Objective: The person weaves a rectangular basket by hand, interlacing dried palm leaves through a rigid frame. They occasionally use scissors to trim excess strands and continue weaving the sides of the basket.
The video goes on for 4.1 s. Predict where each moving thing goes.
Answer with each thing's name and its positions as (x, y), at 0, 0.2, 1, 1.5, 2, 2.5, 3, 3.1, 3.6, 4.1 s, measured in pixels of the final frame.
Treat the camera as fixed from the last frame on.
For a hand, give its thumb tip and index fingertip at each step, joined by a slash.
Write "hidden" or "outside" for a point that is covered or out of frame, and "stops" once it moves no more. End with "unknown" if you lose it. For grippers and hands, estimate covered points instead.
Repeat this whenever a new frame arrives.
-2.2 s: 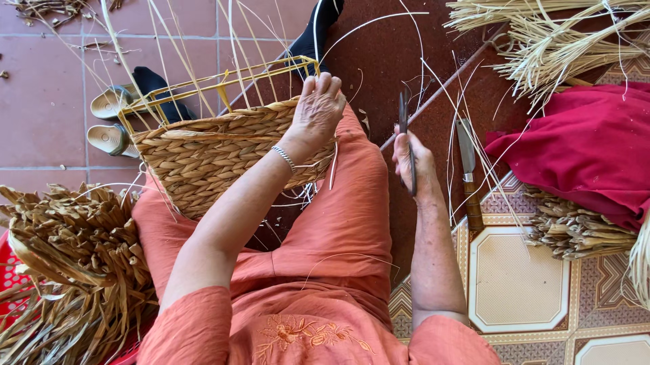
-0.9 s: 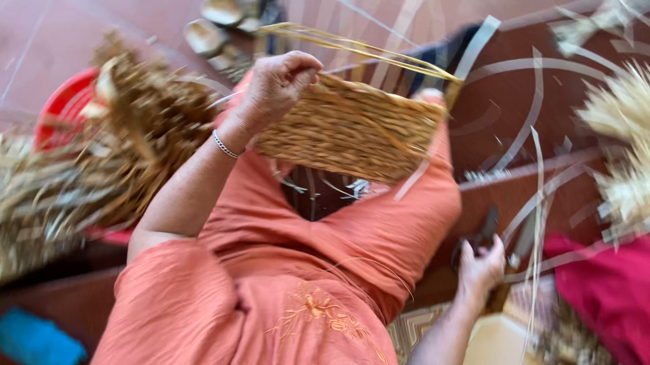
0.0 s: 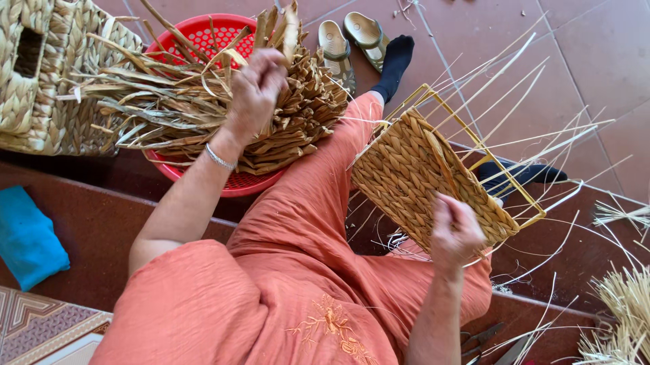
woven basket with yellow wire frame: (435, 177) (435, 177) (426, 194) (445, 197) (446, 192) (436, 195) (428, 196) (427, 196) (430, 201) (427, 202)
dried brown leaf strand: (289, 35) (379, 151) (435, 197) (473, 229) (477, 222) (444, 175) (502, 232) (518, 221) (433, 175) (437, 188)
left hand: (283, 72)/(288, 67) (332, 162)/(338, 157) (411, 145)/(414, 139) (422, 154)/(426, 148) (431, 142)/(437, 131) (438, 151)/(445, 153) (433, 174)/(428, 161) (436, 168)/(434, 160) (430, 161)/(433, 156) (439, 165)/(449, 167)
right hand: (440, 202)/(442, 196) (404, 155)/(390, 138) (638, 320)/(642, 316) (441, 160)/(445, 162) (439, 154)/(447, 152) (451, 180)/(456, 180) (455, 174)/(461, 178) (459, 182)/(461, 186) (442, 176)/(453, 188) (435, 200)/(447, 203)

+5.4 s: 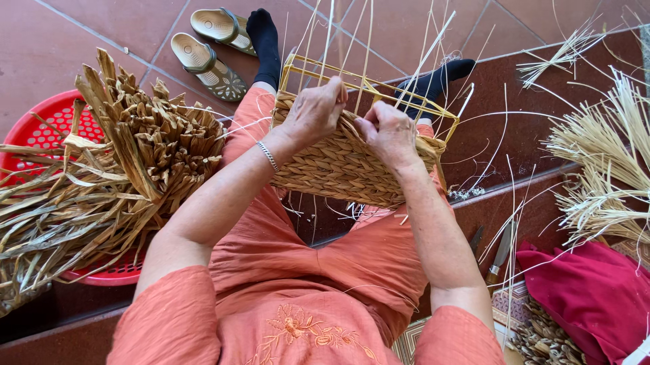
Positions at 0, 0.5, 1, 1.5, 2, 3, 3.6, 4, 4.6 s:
woven basket with yellow wire frame: (355, 147) (357, 149) (357, 151) (356, 153) (360, 155) (343, 139) (345, 171) (355, 173) (374, 168)
dried brown leaf strand: (350, 122) (360, 127) (361, 125) (387, 156) (368, 138) hidden hidden hidden hidden
dried brown leaf strand: hidden hidden hidden hidden hidden (91, 120) (318, 167) (474, 192) (437, 196)
left hand: (341, 102)/(341, 93) (359, 103)/(361, 103) (346, 127)/(363, 109) (360, 123)/(363, 114) (359, 116)/(365, 105) (115, 133)/(116, 132) (311, 177)/(314, 169) (345, 145)/(345, 133) (360, 154)/(363, 151)
right hand: (358, 121)/(371, 121) (367, 144)/(363, 121) (372, 127)/(368, 117) (372, 125)/(377, 123) (372, 127)/(386, 134) (419, 127)/(423, 129) (328, 172)/(320, 159) (630, 182)/(606, 185) (383, 145)/(389, 143)

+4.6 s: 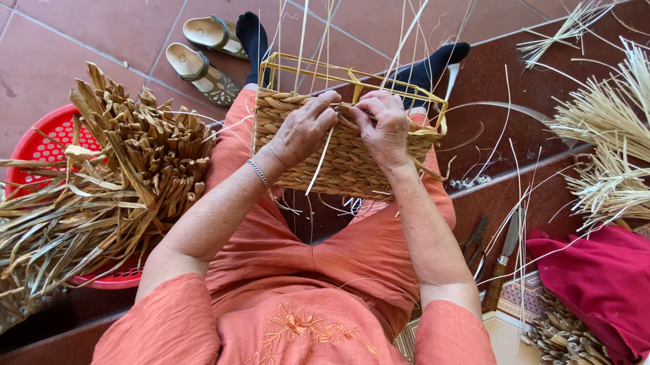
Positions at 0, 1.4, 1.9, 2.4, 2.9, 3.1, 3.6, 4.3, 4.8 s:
woven basket with yellow wire frame: (343, 137) (340, 136) (341, 139) (345, 137) (343, 138) (341, 136) (346, 140) (352, 147) (354, 144)
dried brown leaf strand: (416, 162) (405, 52) (402, 73) (385, 102) (342, 89) (345, 89) (384, 110) (443, 148) (431, 144)
left hand: (329, 124)/(330, 119) (346, 86)/(343, 78) (351, 113)/(349, 108) (319, 120)/(328, 111) (265, 79)/(262, 88) (264, 74)/(259, 84) (269, 79)/(263, 90) (286, 87)/(273, 72) (383, 113)/(381, 109)
right hand: (352, 111)/(358, 107) (357, 90)/(358, 91) (350, 96)/(343, 89) (377, 99)/(381, 91) (373, 95)/(370, 101) (400, 97)/(391, 107) (440, 115)/(429, 126) (468, 151)/(463, 156) (397, 144)/(402, 138)

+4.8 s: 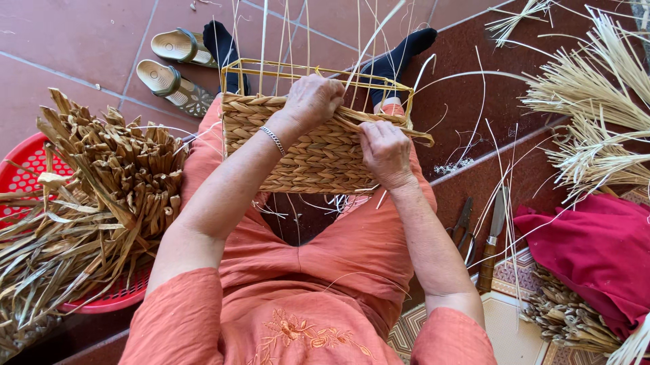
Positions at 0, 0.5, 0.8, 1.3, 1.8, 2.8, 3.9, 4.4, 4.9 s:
dried brown leaf strand: (391, 126) (353, 103) (347, 96) (346, 98) (353, 105) (370, 114) (378, 112) (368, 117) (371, 117)
left hand: (341, 101)/(339, 97) (329, 111)/(337, 96) (332, 104)/(337, 93) (328, 107)/(338, 92) (338, 119)/(332, 108) (340, 94)/(346, 80) (364, 127)/(354, 116) (354, 119)/(357, 112) (360, 99)/(361, 81)
right hand: (357, 130)/(361, 123) (361, 100)/(370, 99) (355, 89)/(360, 83) (358, 94)/(353, 87) (361, 104)/(360, 104) (400, 119)/(410, 127) (391, 101)/(397, 100) (365, 105)/(380, 106) (373, 124)/(389, 113)

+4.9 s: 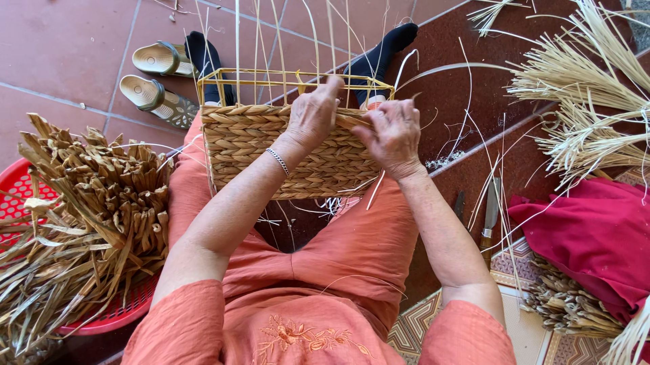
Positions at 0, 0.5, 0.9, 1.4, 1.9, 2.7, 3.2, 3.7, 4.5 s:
dried brown leaf strand: (350, 119) (364, 119) (372, 122) (378, 118) (364, 113) (387, 119) (390, 112) (377, 114) (377, 125)
left hand: (338, 101)/(338, 83) (345, 119)/(361, 102) (363, 119)/(356, 113) (361, 114)/(366, 100) (354, 116)/(356, 111) (370, 113)/(381, 103) (373, 107)/(373, 102) (370, 100)/(366, 96) (201, 93)/(204, 97)
right hand: (352, 126)/(367, 114) (374, 119)/(374, 111) (378, 115)/(376, 107) (381, 117)/(378, 108) (364, 109)/(376, 107) (396, 116)/(405, 117) (399, 107)/(405, 107) (380, 109)/(399, 112) (386, 111)/(395, 115)

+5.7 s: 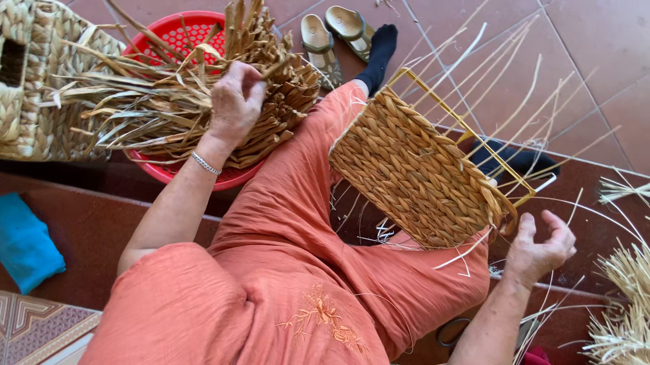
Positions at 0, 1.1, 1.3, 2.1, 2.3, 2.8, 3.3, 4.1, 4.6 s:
woven basket with yellow wire frame: (427, 167) (427, 167) (427, 167) (431, 183) (426, 183) stops
dried brown leaf strand: (272, 69) (457, 217) (558, 292) (546, 285) (541, 280) (530, 271) (523, 253) (504, 216) (515, 276)
long pale dried leaf strand: hidden (321, 154) (316, 151) (336, 163) stops
left hand: (264, 86)/(260, 80) (416, 196)/(419, 193) (410, 196)/(413, 186) (485, 216)/(491, 216) (483, 214)/(490, 214) (487, 203)/(497, 198) (512, 218)/(512, 218) (501, 229)/(507, 215) (507, 229)/(511, 219)
right hand: (526, 214)/(539, 214) (534, 256)/(532, 247) outside (502, 215)/(511, 220) (498, 214)/(509, 220) (497, 236)/(506, 237) (497, 239)/(504, 234) (525, 215)/(527, 217) (514, 224)/(521, 227)

